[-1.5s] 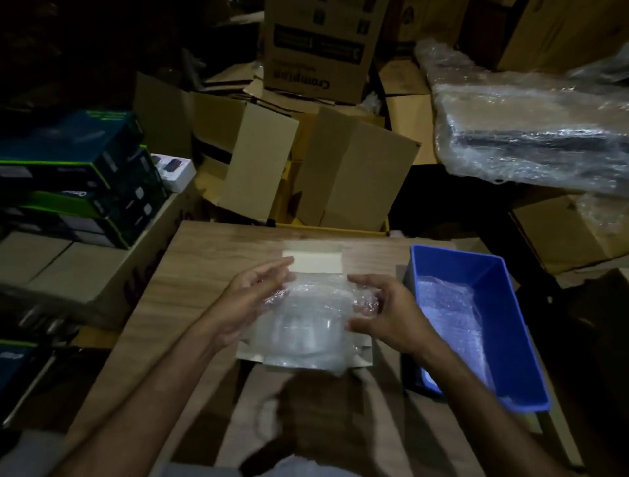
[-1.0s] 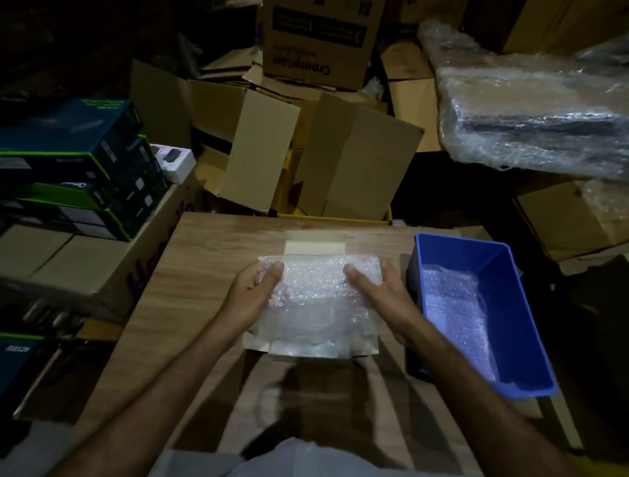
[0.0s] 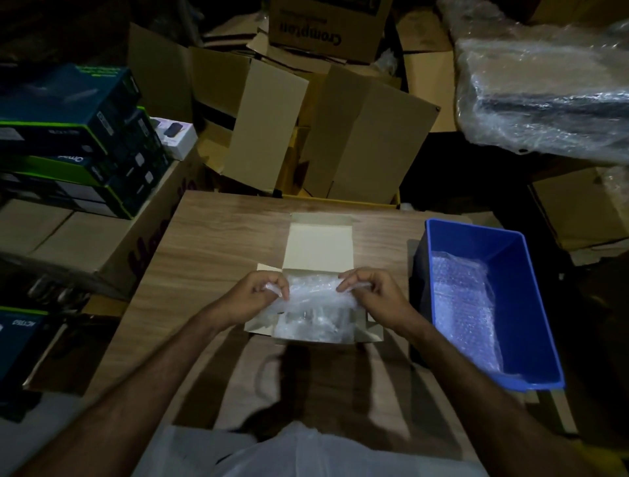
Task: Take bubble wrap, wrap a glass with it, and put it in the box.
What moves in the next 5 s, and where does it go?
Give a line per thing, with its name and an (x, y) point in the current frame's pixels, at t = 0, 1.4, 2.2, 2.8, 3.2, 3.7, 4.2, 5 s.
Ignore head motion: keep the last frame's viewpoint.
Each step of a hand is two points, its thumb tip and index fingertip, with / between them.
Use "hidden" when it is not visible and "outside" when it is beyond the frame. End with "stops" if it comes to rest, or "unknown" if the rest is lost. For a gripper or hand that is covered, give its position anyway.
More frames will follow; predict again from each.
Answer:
clear bubble wrap sheet: (464, 310) (464, 310) (464, 310) (464, 310) (464, 302) (499, 297) (489, 242) (334, 287)
left hand: (276, 294)/(290, 299) (283, 312)/(313, 274) (388, 304)/(387, 275) (442, 304)/(446, 279) (438, 305)/(450, 275) (463, 307)/(466, 262) (471, 222)/(459, 248) (313, 269)/(310, 263)
right hand: (357, 291)/(339, 291) (327, 318)/(331, 275) (420, 304)/(434, 271) (468, 365)/(458, 319) (464, 333)/(462, 332) (514, 307)/(507, 296) (521, 253)/(514, 240) (355, 276)/(364, 280)

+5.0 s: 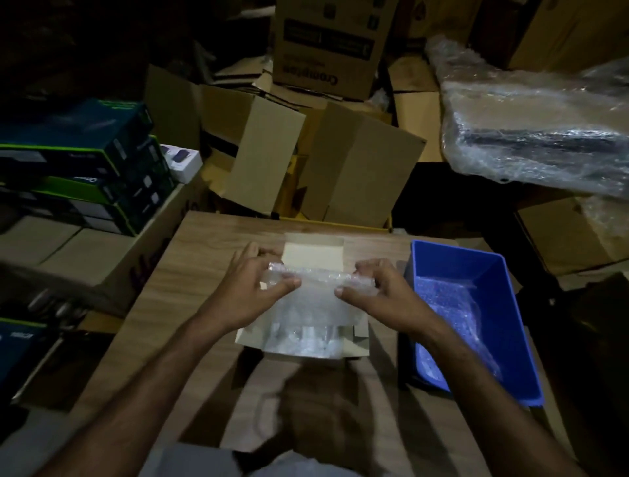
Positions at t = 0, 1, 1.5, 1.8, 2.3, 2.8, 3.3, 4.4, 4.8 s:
clear bubble wrap sheet: (316, 295) (309, 291) (306, 313) (305, 316) (307, 317) (306, 317) (306, 317) (323, 315) (323, 315)
left hand: (298, 280)/(296, 274) (289, 296)/(297, 277) (300, 334)/(286, 314) (292, 338)/(298, 296) (292, 344)/(297, 301) (289, 349)/(292, 305) (287, 338)/(301, 294) (329, 325)/(324, 281) (436, 326)/(434, 299)
right hand: (337, 287)/(345, 290) (331, 298)/(324, 287) (315, 343)/(321, 340) (318, 334)/(317, 299) (319, 339)/(322, 314) (310, 321)/(324, 309) (317, 343)/(319, 303) (344, 325)/(349, 289) (458, 367)/(462, 327)

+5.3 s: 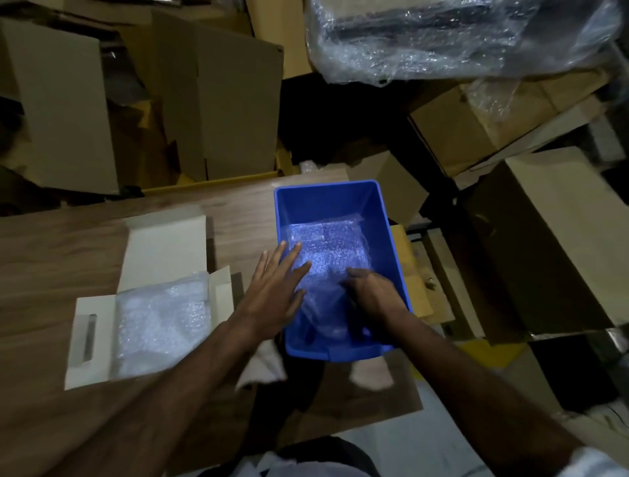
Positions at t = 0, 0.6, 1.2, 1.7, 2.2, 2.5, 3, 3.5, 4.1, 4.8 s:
clear bubble wrap sheet: (329, 270) (326, 270) (147, 347) (111, 353) (149, 333) (142, 333) (161, 320) (165, 319) (163, 327) (163, 322)
left hand: (302, 289)/(309, 262) (285, 257)/(290, 258) (51, 305)/(19, 272) (37, 348)/(52, 348) (109, 326)/(80, 280) (119, 315)/(98, 278) (169, 342)/(132, 295) (169, 346)/(148, 291) (149, 354)/(158, 290) (163, 362)/(146, 302)
right hand: (347, 290)/(342, 285) (342, 221)/(355, 238) (199, 294)/(213, 255) (171, 336)/(189, 342) (178, 298)/(195, 277) (173, 315)/(185, 269) (165, 347)/(181, 287) (174, 353)/(182, 282) (197, 328)/(170, 286) (187, 347)/(171, 302)

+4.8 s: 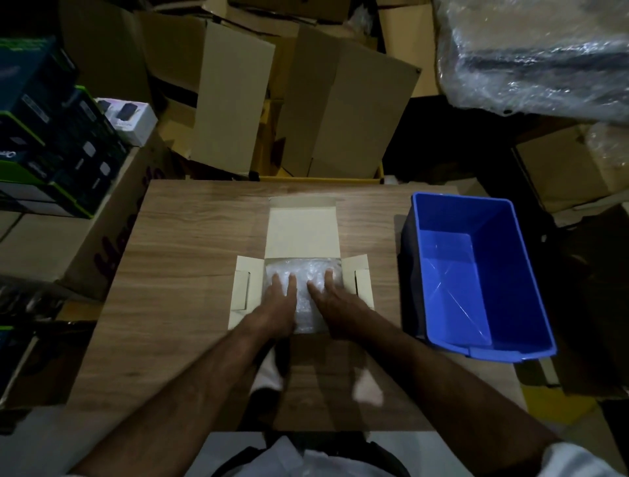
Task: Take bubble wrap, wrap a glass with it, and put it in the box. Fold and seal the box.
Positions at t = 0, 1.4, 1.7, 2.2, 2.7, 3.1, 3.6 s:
small cream cardboard box: (303, 289) (302, 288) (303, 282) (298, 285) (301, 298) (302, 298) (303, 255)
left hand: (297, 326)/(288, 271) (284, 285)/(284, 261) (285, 257)/(265, 193) (279, 251)/(280, 218) (283, 334)/(285, 320) (276, 341)/(284, 326) (278, 305)/(288, 270)
right hand: (325, 317)/(315, 275) (316, 279)/(324, 260) (303, 252)/(337, 209) (313, 258)/(320, 222) (326, 334)/(324, 321) (326, 354)/(324, 332) (335, 301)/(325, 279)

